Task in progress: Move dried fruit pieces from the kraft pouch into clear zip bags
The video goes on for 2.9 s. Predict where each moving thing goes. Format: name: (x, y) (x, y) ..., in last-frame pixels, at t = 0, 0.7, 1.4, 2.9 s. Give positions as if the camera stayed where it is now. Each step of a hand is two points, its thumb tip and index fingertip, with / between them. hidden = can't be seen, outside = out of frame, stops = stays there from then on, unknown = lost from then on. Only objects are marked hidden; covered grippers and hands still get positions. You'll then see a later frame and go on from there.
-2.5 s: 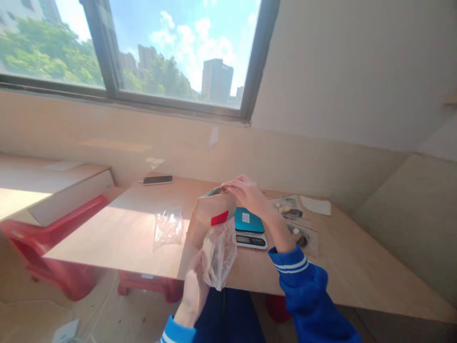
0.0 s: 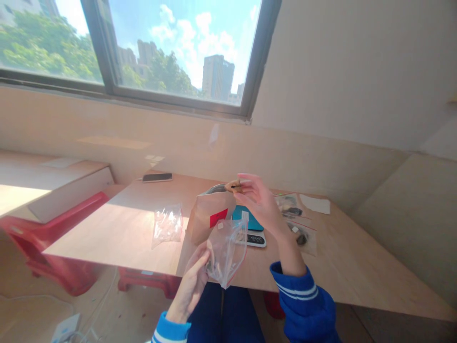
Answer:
clear zip bag: (227, 250) (226, 248) (233, 259) (154, 234)
bunch of brown dried fruit pieces: hidden hidden (220, 257) (235, 188)
left hand: (211, 251)/(213, 242) (203, 262)/(207, 241) (222, 262)/(218, 239) (135, 257)/(137, 236)
right hand: (236, 194)/(238, 176) (252, 205)/(242, 207) (228, 259)/(221, 249) (235, 192)/(234, 185)

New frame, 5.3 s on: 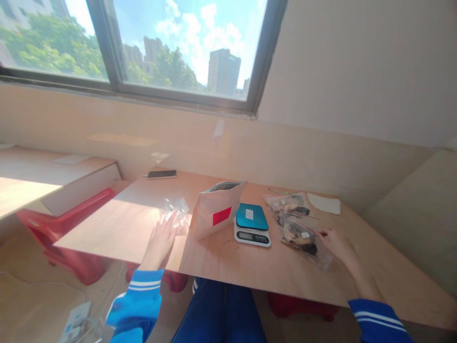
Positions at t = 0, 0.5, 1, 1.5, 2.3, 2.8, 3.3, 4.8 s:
clear zip bag with red seal: (303, 239) (317, 251) (285, 265) (224, 259) (221, 271) (224, 267) (227, 278) (245, 261)
right hand: (317, 232)/(315, 237) (325, 240)/(321, 243) (295, 260)/(293, 264) (221, 271)/(222, 281) (221, 281)/(221, 293) (230, 276)/(233, 285) (227, 286)/(234, 294) (264, 237)/(266, 242)

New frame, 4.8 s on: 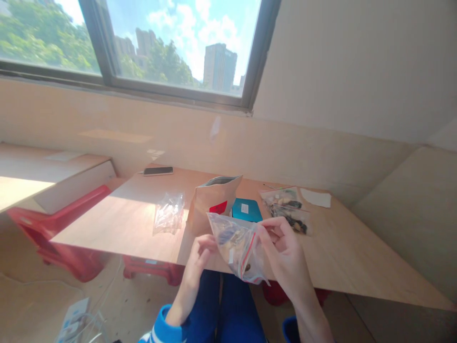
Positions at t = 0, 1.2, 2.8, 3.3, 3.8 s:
clear zip bag with red seal: (239, 248) (215, 248) hidden (207, 236) (204, 229)
bunch of dark and tan dried fruit pieces: hidden (214, 243) (224, 222) (232, 168) (226, 174)
left hand: (204, 250)/(215, 250) (217, 251)/(207, 243) unknown
right hand: (257, 226)/(259, 231) (217, 245)/(218, 245) (224, 226)/(224, 213) (231, 170)/(229, 165) (226, 176)/(224, 172)

